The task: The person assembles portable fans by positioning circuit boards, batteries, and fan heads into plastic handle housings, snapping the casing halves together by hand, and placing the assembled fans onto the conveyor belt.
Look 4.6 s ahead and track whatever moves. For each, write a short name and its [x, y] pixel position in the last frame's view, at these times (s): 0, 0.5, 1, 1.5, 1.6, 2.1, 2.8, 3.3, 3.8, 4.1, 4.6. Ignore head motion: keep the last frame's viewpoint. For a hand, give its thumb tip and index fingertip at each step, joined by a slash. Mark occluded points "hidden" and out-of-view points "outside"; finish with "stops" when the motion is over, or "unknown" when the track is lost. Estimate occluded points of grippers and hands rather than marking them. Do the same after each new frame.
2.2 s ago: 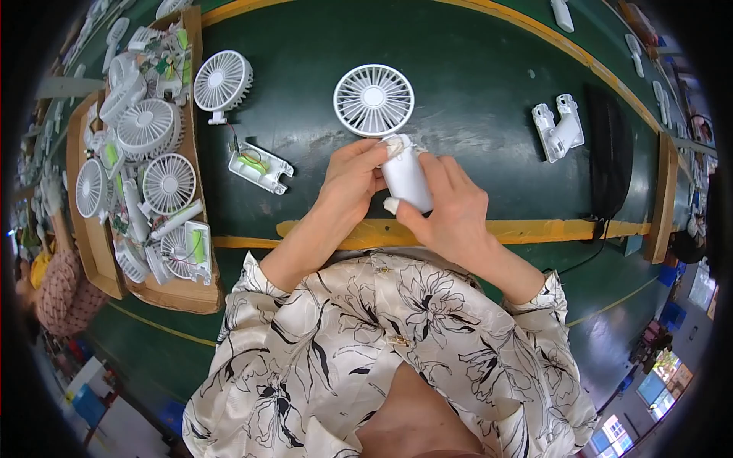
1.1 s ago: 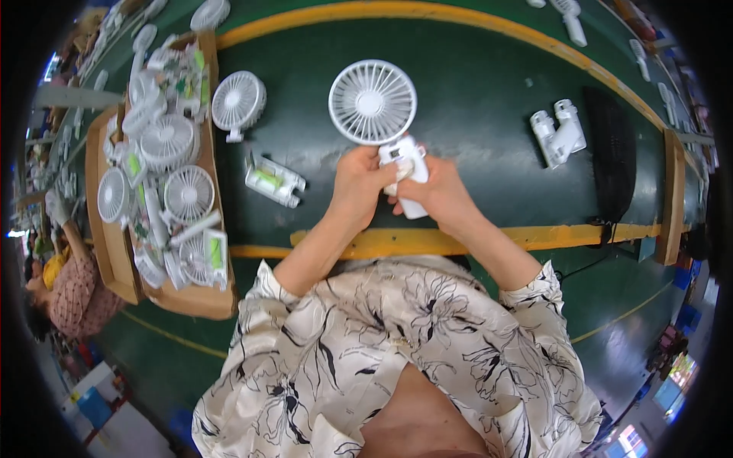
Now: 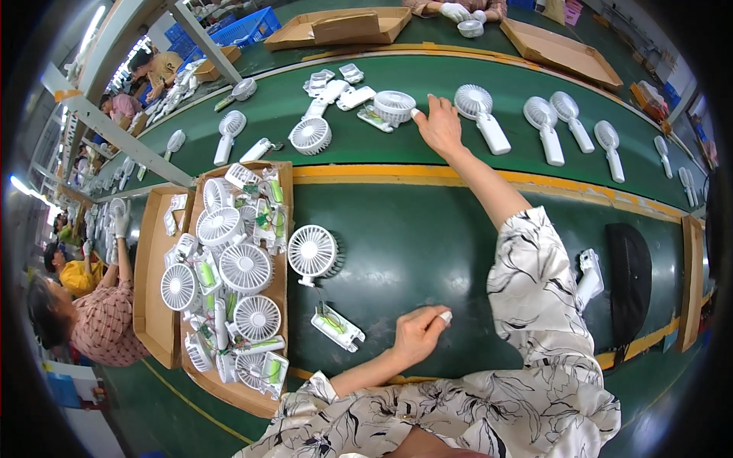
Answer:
fan head with wired battery housing: [389, 110] [401, 121] [399, 185] [162, 204] [177, 206] [234, 201] stops
fan head with wired battery housing: [305, 136] [305, 136] [305, 136] [305, 136] [305, 136] [344, 137] [184, 191] [193, 249] [197, 236] stops
left hand: [444, 316]/[446, 311] [446, 316]/[449, 308] [443, 302]/[445, 294] [412, 337]/[416, 328] [400, 336]/[403, 327] [401, 341]/[403, 333] [404, 338]/[404, 329] [400, 339]/[401, 334] [393, 336]/[397, 329] [387, 337]/[391, 331] [376, 318]/[381, 311]
right hand: [417, 114]/[431, 97] [405, 123]/[421, 117] [428, 162]/[426, 155] [174, 194]/[180, 182] [184, 201]/[193, 189] [317, 147]/[330, 114] [191, 184]/[206, 148] [206, 260]/[192, 211] [377, 153]/[395, 123] [405, 169]/[420, 152] [403, 157]/[425, 145]

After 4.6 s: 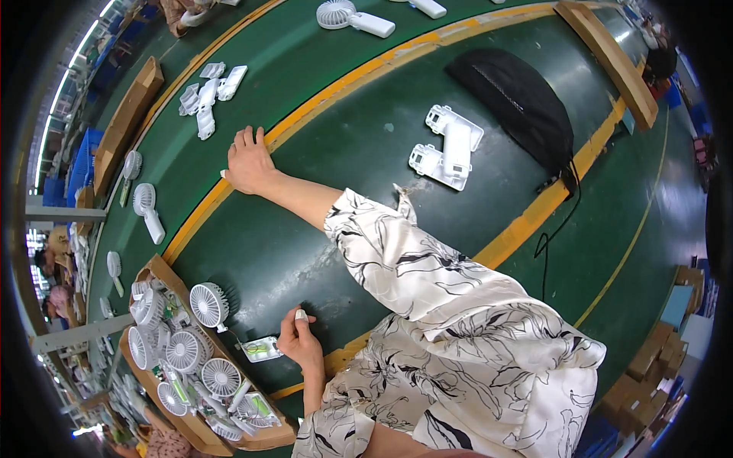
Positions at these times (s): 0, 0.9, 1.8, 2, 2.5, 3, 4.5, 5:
bunch of white handle covers: [213, 98] [213, 98] [243, 72] [241, 82] [260, 149] [330, 202] [269, 305] [269, 305]
cardboard tray of fan parts: [192, 366] [192, 366] [192, 366] [192, 366] [192, 366] [192, 366] [204, 354] [194, 365]
left hand: [299, 318]/[299, 309] [296, 301]/[297, 293] [224, 126]/[229, 133] [221, 85]/[232, 96] [238, 135]/[250, 128] [339, 210]/[321, 193] [177, 351]/[174, 348] [171, 356]/[173, 355]
right hand: [226, 172]/[238, 144] [293, 195]/[299, 158] [261, 58]/[276, 38] [241, 68]/[249, 55] [249, 131]/[249, 117] [364, 149]/[351, 128] [206, 333]/[208, 324] [205, 344]/[208, 336]

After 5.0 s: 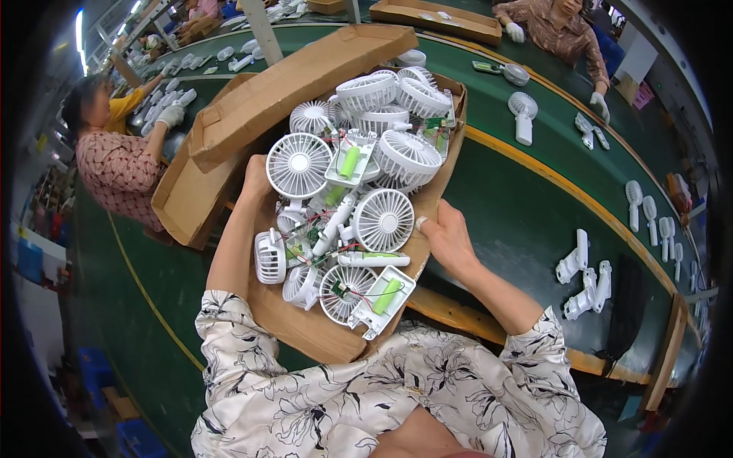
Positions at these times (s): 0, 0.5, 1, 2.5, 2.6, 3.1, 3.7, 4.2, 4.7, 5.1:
fan head with wired battery housing: [445, 204] [445, 204] [445, 204] [445, 204] [445, 204] [375, 206] [436, 204] [473, 204] stops
cardboard tray of fan parts: [349, 208] [407, 195] [500, 178] [567, 129] [568, 112] [619, 123] stops
shallow cardboard tray: [292, 92] [292, 92] [292, 92] [292, 92] [289, 100] [256, 138] [268, 218] [256, 188] [262, 144] [262, 144]
fan head with wired battery housing: hidden hidden hidden hidden hidden hidden [342, 68] [342, 68] [360, 64] [380, 76]
left hand: [283, 162]/[284, 165] [343, 120]/[347, 111] [444, 117]/[448, 118] [372, 122]/[357, 93] [295, 146]/[285, 114] [244, 181]/[247, 177] [288, 277]/[289, 277] [306, 233]/[283, 225] [370, 84]/[360, 81] [392, 74]/[379, 78]
right hand: [425, 220]/[430, 219] [501, 220]/[506, 221] [577, 192]/[577, 191] [603, 169]/[600, 163] [580, 162]/[576, 155] [382, 194]/[384, 162] [454, 200]/[479, 176] [485, 197]/[514, 183] [487, 208]/[510, 190] [486, 206]/[510, 191]

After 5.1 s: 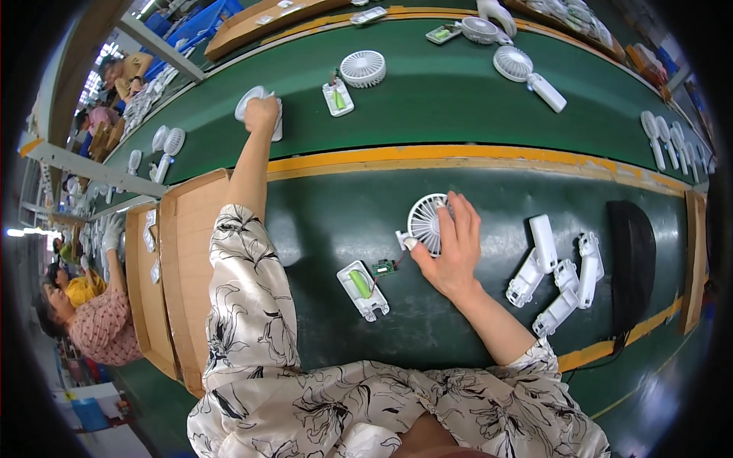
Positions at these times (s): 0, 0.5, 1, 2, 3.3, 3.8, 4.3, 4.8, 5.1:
fan head with wired battery housing: [401, 250] [401, 250] [401, 250] [399, 270] [402, 318] [397, 337] [394, 343] [383, 334] [364, 326]
fan head with wired battery housing: [258, 110] [318, 81] [270, 110] [200, 331] stops
fan head with wired battery housing: [354, 78] [376, 76] [290, 72] [211, 269] stops
left hand: [270, 97]/[262, 107] [361, 104]/[342, 97] [252, 53]/[264, 58] [345, 300]/[322, 275] [383, 360]/[390, 339] [387, 350]/[395, 339] [388, 360]/[403, 342] [384, 345]/[391, 338] [366, 324]/[376, 324]
right hand: [417, 240]/[442, 210] [411, 244]/[436, 211] [415, 235]/[436, 204] [422, 267]/[439, 239] [435, 303]/[448, 248] [423, 296]/[416, 272] [399, 299]/[394, 283] [394, 284]/[391, 257] [406, 351]/[398, 346]

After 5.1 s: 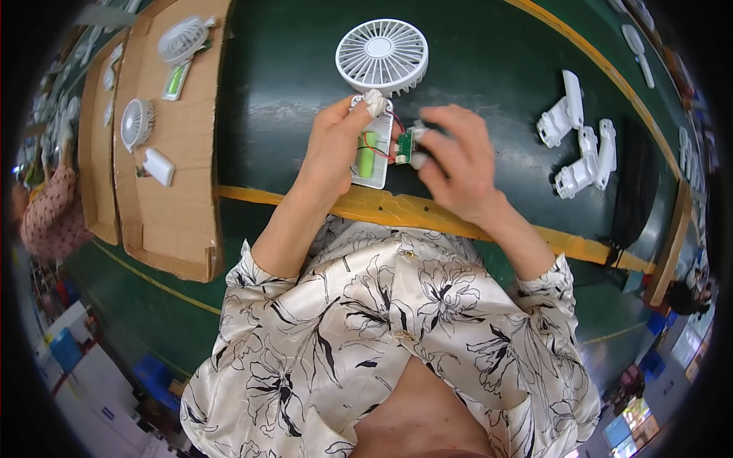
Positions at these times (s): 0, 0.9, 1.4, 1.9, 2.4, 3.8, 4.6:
fan head with wired battery housing: [377, 101] [395, 126] [399, 112] [403, 116] [406, 120] [407, 131] [419, 134]
left hand: [378, 103]/[389, 109] [383, 126]/[400, 128] [390, 114]/[410, 117] [390, 105]/[412, 113] [393, 111]/[415, 114] [409, 144]/[418, 145] [414, 142]/[426, 143]
right hand: [427, 149]/[425, 129] [405, 158]/[402, 150] [422, 157]/[423, 157] [440, 129]/[436, 120] [442, 125]/[438, 122] [434, 165]/[432, 149] [441, 161]/[438, 152]

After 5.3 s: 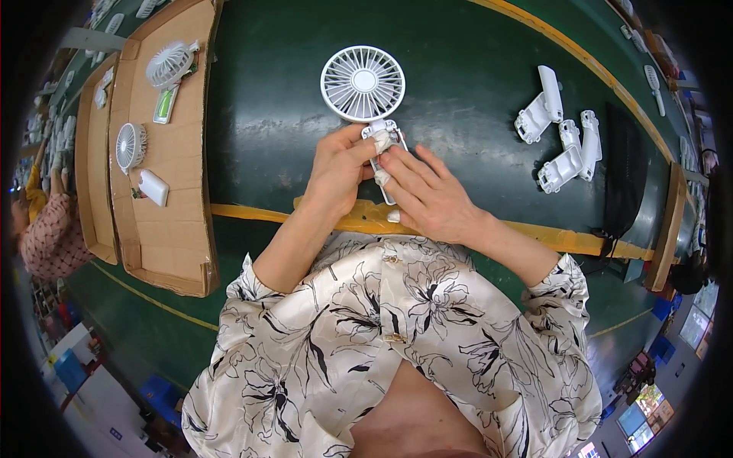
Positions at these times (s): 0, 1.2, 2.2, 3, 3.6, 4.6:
fan head with wired battery housing: [373, 123] [378, 137] [388, 141] [392, 138] [391, 137] [383, 129]
white handle cover: [551, 93] [449, 130] [425, 189] [405, 173] stops
left hand: [380, 137]/[390, 131] [376, 150]/[389, 144] [376, 131]/[404, 142] [372, 124]/[403, 136] [397, 141]/[409, 147] [396, 153]/[401, 128]
right hand: [402, 213]/[386, 175] [450, 170]/[431, 153] [435, 223]/[447, 178] [414, 199]/[427, 164] [407, 197]/[422, 165] [393, 177]/[394, 154]

